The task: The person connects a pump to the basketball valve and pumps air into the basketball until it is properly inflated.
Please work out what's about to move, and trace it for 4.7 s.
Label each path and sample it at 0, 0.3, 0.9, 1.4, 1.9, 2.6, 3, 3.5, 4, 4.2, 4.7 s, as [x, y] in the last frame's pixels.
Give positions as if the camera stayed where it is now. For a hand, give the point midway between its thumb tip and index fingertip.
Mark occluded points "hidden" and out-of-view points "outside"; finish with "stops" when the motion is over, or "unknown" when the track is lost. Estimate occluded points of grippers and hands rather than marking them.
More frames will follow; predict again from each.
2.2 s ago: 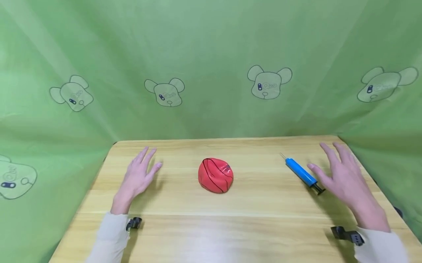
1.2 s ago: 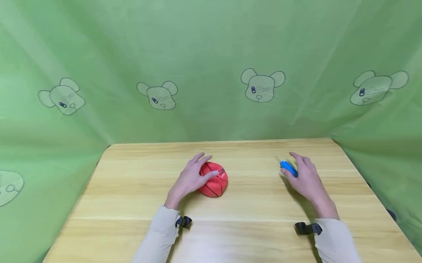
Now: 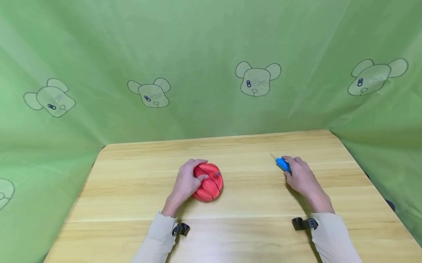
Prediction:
red deflated mini basketball: [208, 182] [205, 180] [202, 176] [206, 178] [205, 181] [207, 184] stops
blue hand pump with black plunger: [288, 168] [287, 168] [282, 164] [276, 163] [258, 172] [251, 176] [251, 178] [251, 178] [247, 177] stops
left hand: [218, 169] [214, 166] [218, 166] [223, 166] [223, 170] [226, 177] [226, 179] stops
right hand: [292, 163] [290, 163] [285, 159] [278, 158] [260, 166] [253, 176] [251, 179] [250, 177] [246, 177] stops

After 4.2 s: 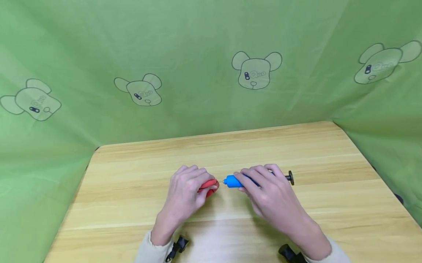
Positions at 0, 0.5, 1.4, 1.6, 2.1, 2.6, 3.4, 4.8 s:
red deflated mini basketball: [207, 187] [208, 188] [209, 189] [209, 190] [208, 190] [206, 187] [191, 175] [172, 177]
blue hand pump with black plunger: [247, 180] [248, 181] [246, 182] [244, 182] [240, 182] [237, 180] [222, 177] [215, 185]
left hand: [225, 183] [227, 183] [228, 184] [229, 185] [226, 186] [223, 184] [209, 174] [234, 189]
right hand: [245, 179] [245, 180] [242, 180] [240, 180] [237, 181] [233, 179] [243, 174] [246, 194]

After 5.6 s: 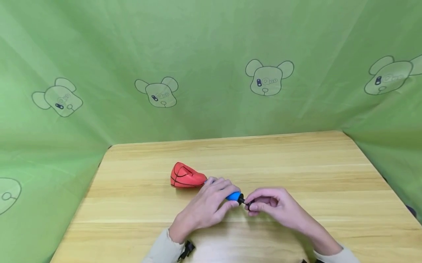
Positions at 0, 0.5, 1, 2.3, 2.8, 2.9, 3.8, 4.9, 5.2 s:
blue hand pump with black plunger: [228, 192] [222, 187] [215, 183] [218, 184] [216, 183] [219, 185] [221, 188] [219, 187] [224, 191]
left hand: [249, 196] [243, 189] [237, 185] [240, 187] [238, 185] [241, 187] [243, 192] [241, 190] [246, 193]
right hand: [259, 202] [267, 201] [263, 195] [252, 191] [276, 199] [266, 197] [254, 196] [273, 202] [262, 199]

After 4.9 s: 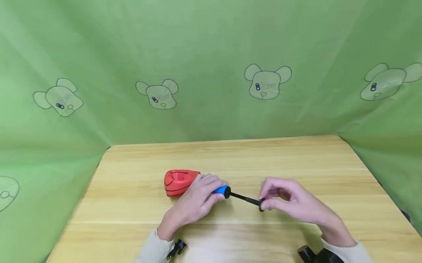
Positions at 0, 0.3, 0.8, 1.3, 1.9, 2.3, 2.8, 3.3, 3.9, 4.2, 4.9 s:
red deflated mini basketball: [180, 183] [182, 183] [179, 183] [183, 185] [183, 185] [178, 184] [183, 187] [182, 186] [181, 186] [188, 189] [185, 187]
blue hand pump with black plunger: [217, 188] [221, 192] [215, 188] [222, 194] [223, 194] [214, 188] [222, 195] [219, 191] [217, 189] [228, 196] [223, 192]
left hand: [238, 191] [243, 194] [238, 190] [244, 196] [245, 197] [237, 191] [246, 197] [241, 193] [240, 193] [250, 200] [245, 196]
right hand: [269, 203] [259, 201] [277, 204] [256, 201] [257, 201] [275, 203] [256, 201] [271, 203] [281, 206] [267, 204] [270, 203]

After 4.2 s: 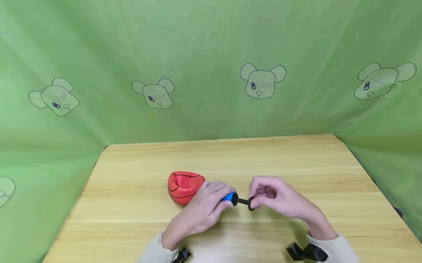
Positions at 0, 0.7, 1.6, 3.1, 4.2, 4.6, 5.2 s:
blue hand pump with black plunger: [224, 194] [219, 190] [216, 191] [218, 192] [211, 186] [216, 190] [209, 186]
left hand: [245, 198] [240, 193] [238, 195] [239, 195] [232, 190] [237, 193] [230, 189]
right hand: [261, 202] [264, 201] [248, 198] [249, 199] [267, 202] [251, 198] [274, 203]

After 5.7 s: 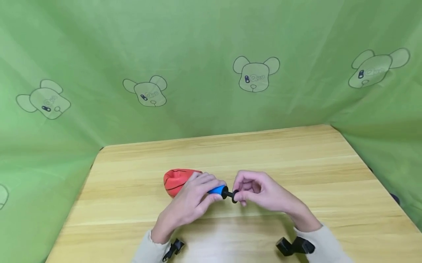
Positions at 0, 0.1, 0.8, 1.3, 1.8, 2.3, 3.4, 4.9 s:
blue hand pump with black plunger: [214, 188] [214, 188] [216, 190] [211, 188] [206, 184] [216, 191] [209, 186] [218, 193]
right hand: [246, 195] [253, 196] [248, 197] [254, 197] [269, 199] [248, 198] [265, 198] [259, 201]

